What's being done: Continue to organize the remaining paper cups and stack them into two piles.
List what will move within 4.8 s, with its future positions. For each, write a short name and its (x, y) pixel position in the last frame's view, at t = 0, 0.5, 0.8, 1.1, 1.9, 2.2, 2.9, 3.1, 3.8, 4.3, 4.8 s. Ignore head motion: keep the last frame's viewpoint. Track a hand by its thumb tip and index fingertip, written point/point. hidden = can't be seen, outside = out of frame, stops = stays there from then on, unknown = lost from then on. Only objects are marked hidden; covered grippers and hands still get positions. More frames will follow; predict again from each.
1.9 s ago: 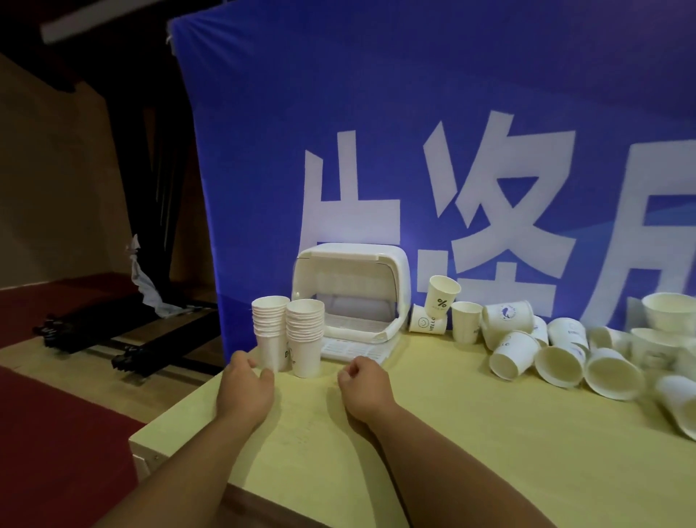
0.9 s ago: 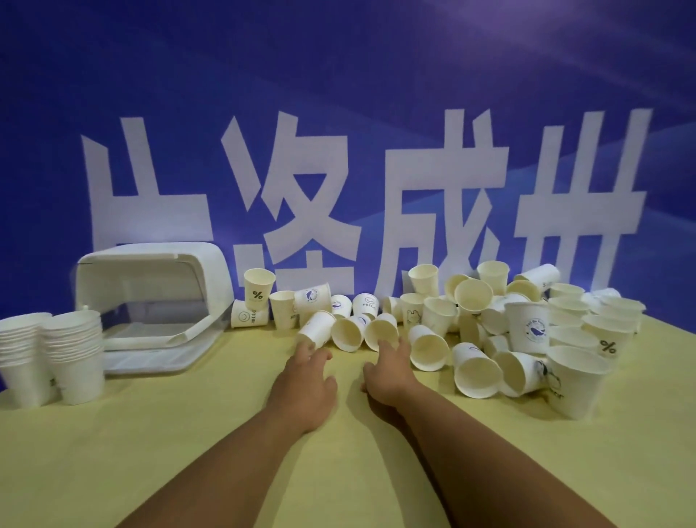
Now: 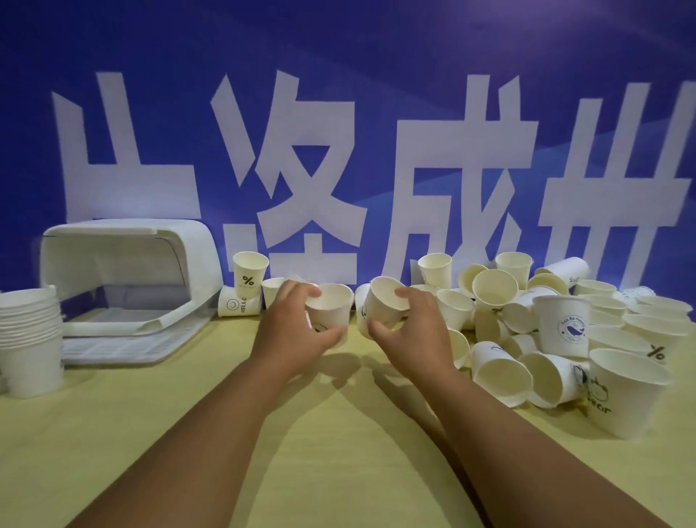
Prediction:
white paper cup with whale logo: (329, 310) (327, 347) (321, 357) stops
white paper cup with whale logo: (385, 302) (372, 348) (368, 358) stops
white paper cup with blue logo: (309, 287) (309, 287) (309, 287) (267, 313) (321, 299) (325, 323) (321, 329) (321, 329) (321, 329) hidden hidden
white paper cup: (458, 348) (458, 348) (458, 348) (455, 327) (378, 303) (365, 326) (370, 330) (370, 330) (370, 330) hidden hidden
white paper cup with smiley print: (318, 318) (318, 318) (318, 318) (318, 318) (318, 318) (318, 318) (318, 318) (312, 303) (261, 291) (311, 300) (318, 325)
white paper cup with whale logo: (454, 308) (454, 308) (454, 308) (454, 308) (454, 308) (454, 308) (454, 308) (454, 308) (408, 273) (373, 310) (367, 328)
left hand: (343, 327)/(320, 290) (326, 368)/(326, 308) (260, 314)/(257, 283) (258, 333)/(263, 311) (305, 282)/(310, 295) (332, 305)/(321, 293) (290, 312)/(298, 301) (316, 312)/(297, 301) (288, 310)/(256, 290) (335, 327)/(297, 266) (329, 317)/(319, 308)
right hand: (369, 319)/(396, 289) (352, 345)/(384, 308) (391, 312)/(417, 321) (411, 304)/(416, 334) (398, 297)/(390, 293) (372, 307)/(381, 289) (410, 305)/(420, 288) (412, 317)/(425, 300) (415, 287)/(416, 280) (390, 298)/(388, 306) (362, 320)/(371, 306)

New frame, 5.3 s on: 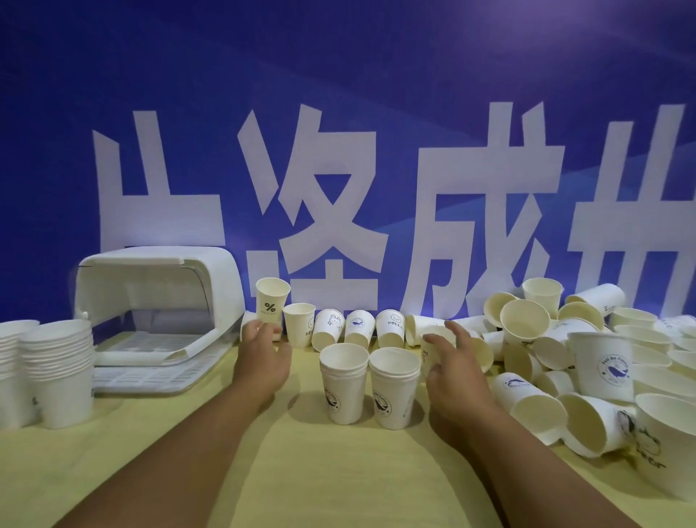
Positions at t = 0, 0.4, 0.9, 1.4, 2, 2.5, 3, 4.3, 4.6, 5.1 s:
white paper cup with percent sign: (271, 299) (268, 298) (292, 328) (328, 319) (344, 358) (342, 356) (342, 356) (342, 356) (342, 356) hidden
white paper cup with cat drawing: (437, 346) (439, 338) (437, 328) (409, 333) (393, 361) (393, 356) (393, 356) (393, 356) (393, 356) hidden
white HELLO paper cup: (299, 324) (299, 324) (299, 324) (299, 324) (299, 324) (299, 324) (299, 324) (292, 300) (310, 305) (336, 332)
white HELLO paper cup: (390, 327) (390, 327) (390, 327) (390, 327) (390, 327) (390, 327) (390, 327) (412, 298) (412, 300) (390, 331)
left hand: (284, 342)/(282, 331) (268, 325)/(272, 307) (279, 336)/(271, 338) (294, 313)/(301, 325) (352, 353)/(336, 331) (292, 339)/(285, 341) (321, 352)/(309, 307) (285, 307)/(287, 313) (288, 302)/(290, 319) (330, 333)/(328, 349)
right hand: (441, 363)/(427, 332) (442, 362)/(430, 340) (441, 344)/(432, 335) (439, 316)/(434, 312) (390, 351)/(398, 334) (408, 341)/(396, 343) (374, 355)/(382, 323) (410, 311)/(403, 299) (400, 349)/(400, 309) (387, 410)/(382, 348)

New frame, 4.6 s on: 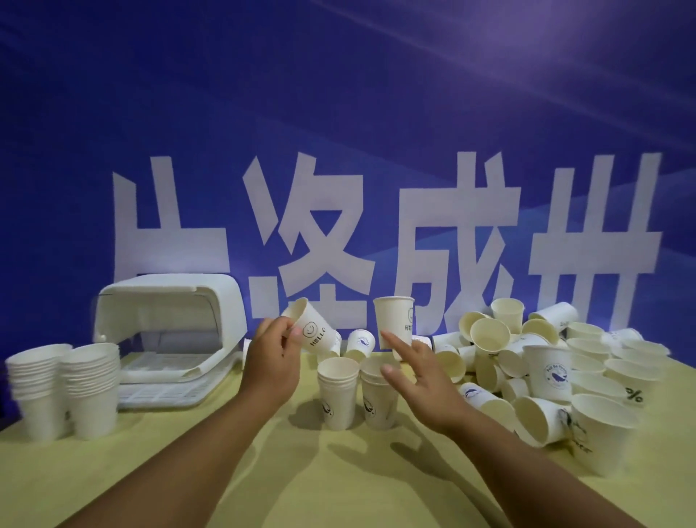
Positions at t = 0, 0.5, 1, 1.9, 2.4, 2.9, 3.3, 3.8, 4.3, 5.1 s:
white HELLO paper cup: (311, 327) (333, 348) (344, 358) (338, 361) (338, 361) (338, 361) (338, 361) hidden hidden hidden
white HELLO paper cup: (394, 321) (376, 347) (381, 353) (381, 366) (381, 366) (381, 366) (381, 366) hidden hidden hidden
white HELLO paper cup: (247, 352) (247, 352) (247, 352) (247, 352) (269, 346) (294, 318) (322, 325) (337, 357) stops
white paper cup with whale logo: (420, 344) (420, 344) (420, 344) (420, 344) (404, 344) (407, 315) (389, 327) (380, 362) stops
left hand: (293, 325)/(295, 338) (328, 349)/(326, 362) (355, 365)/(342, 338) (270, 352)/(258, 341) (265, 357)/(262, 346) (276, 328)/(279, 324) (301, 322)/(302, 328) (339, 363)/(325, 325) (347, 365)/(329, 346) (341, 348)/(326, 330)
right hand: (384, 361)/(384, 329) (374, 411)/(370, 361) (373, 388)/(377, 347) (418, 356)/(408, 337) (409, 356)/(397, 331) (420, 331)/(419, 315) (404, 321)/(404, 316) (375, 355)/(392, 332) (378, 339)/(384, 343) (359, 343)/(372, 339)

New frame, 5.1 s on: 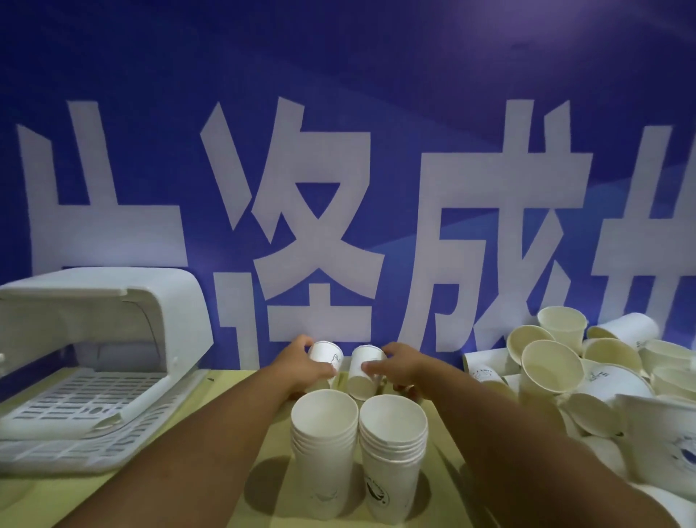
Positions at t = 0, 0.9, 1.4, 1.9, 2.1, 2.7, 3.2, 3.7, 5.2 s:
white paper cup with cat drawing: (324, 361) (303, 373) (320, 383) (326, 428) (337, 435) (337, 435) (337, 435) hidden hidden
white paper cup with whale logo: (365, 369) (399, 357) (396, 407) (391, 420) (394, 420) (394, 420) (394, 420) (394, 420) hidden
white paper cup with whale logo: (535, 508) (535, 508) (535, 508) (535, 508) (535, 508) (581, 520) (519, 450) (361, 359) (333, 432)
white paper cup with whale logo: (659, 441) (659, 441) (659, 441) (659, 441) (659, 441) (667, 448) (660, 426) (471, 363) hidden
left hand: (335, 372)/(316, 345) (326, 386)/(283, 334) (340, 413)/(304, 355) (332, 410)/(304, 384) (354, 395)/(318, 379) (578, 516)/(596, 492) (529, 527)/(511, 424) (382, 385)/(342, 357) (450, 441)/(455, 455)
right hand: (360, 366)/(377, 358) (425, 346)/(427, 348) (403, 390)/(415, 359) (383, 420)/(402, 395) (413, 422)/(428, 389) (681, 447)/(655, 400) outside/(666, 410) (504, 355)/(498, 362) (629, 448)/(635, 466)

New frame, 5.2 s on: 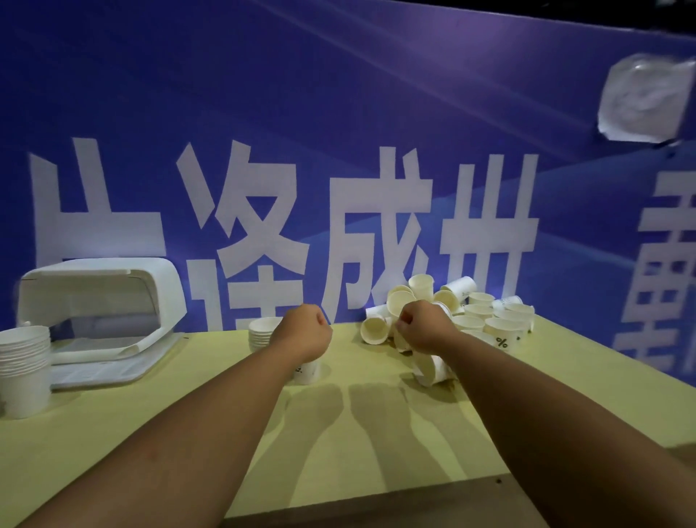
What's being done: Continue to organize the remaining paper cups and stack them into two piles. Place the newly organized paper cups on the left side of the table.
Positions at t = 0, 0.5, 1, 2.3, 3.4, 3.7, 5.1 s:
white paper cup with whale logo: (265, 364) (265, 364) (265, 364) (265, 364) (81, 399) outside (35, 401)
white paper cup with whale logo: (304, 372) (304, 372) (304, 372) (304, 372) (140, 387) (55, 397) hidden
white paper cup with whale logo: (431, 369) (438, 364) (416, 348) (263, 320) hidden hidden hidden
white paper cup with bear drawing: hidden (478, 370) (462, 364) (293, 316) hidden hidden hidden
left hand: (321, 324)/(323, 330) (428, 361)/(435, 362) (397, 348)/(404, 338) (269, 310)/(248, 298) (105, 402)/(56, 372) outside (272, 373)/(268, 388)
right hand: (399, 321)/(401, 328) (454, 350)/(469, 352) (446, 352)/(452, 347) (299, 312)/(318, 298) (125, 404)/(153, 372) (42, 424)/(78, 394) (343, 374)/(345, 374)

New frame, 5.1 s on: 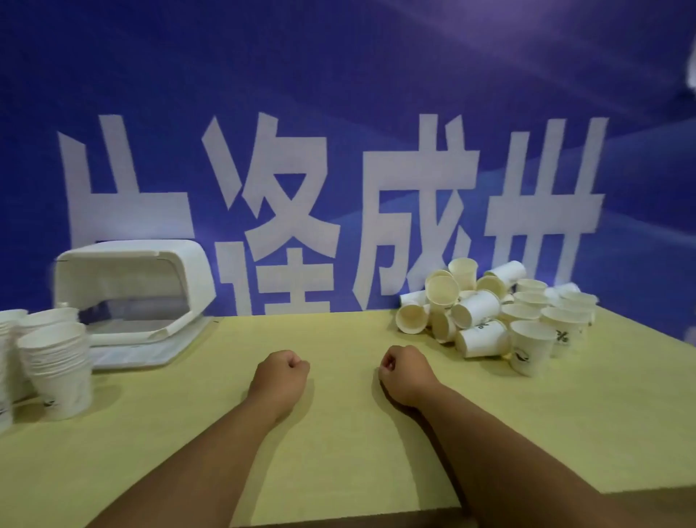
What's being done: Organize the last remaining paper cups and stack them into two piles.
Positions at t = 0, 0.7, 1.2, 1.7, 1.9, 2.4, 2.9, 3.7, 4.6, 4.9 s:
white HELLO paper cup: (411, 318) (411, 318) (378, 313) (352, 340) stops
white printed paper cup: (442, 290) (442, 290) (426, 290) (389, 339) stops
white printed paper cup: (475, 309) (475, 309) (475, 309) (475, 309) (475, 309) (475, 309) (484, 308) (341, 287) (356, 322) (357, 324)
white paper cup with whale logo: (531, 346) (531, 346) (531, 346) (531, 346) (531, 346) (528, 350) (525, 353) (387, 287) (387, 320) (394, 320)
left hand: (304, 363)/(300, 379) (408, 333)/(402, 308) (388, 326)/(372, 316) (369, 336)/(340, 309) (372, 338)/(337, 301) (463, 316)/(456, 301) (490, 320)/(471, 297) (350, 293)/(329, 271) (356, 301)/(342, 302) (444, 326)/(442, 332)
right hand: (380, 367)/(382, 367) (424, 318)/(438, 297) (428, 306)/(428, 302) (385, 337)/(396, 326) (386, 328)/(396, 306) (494, 295)/(501, 284) (507, 330)/(520, 317) (371, 274)/(390, 246) (395, 310)/(405, 300) (486, 328)/(483, 330)

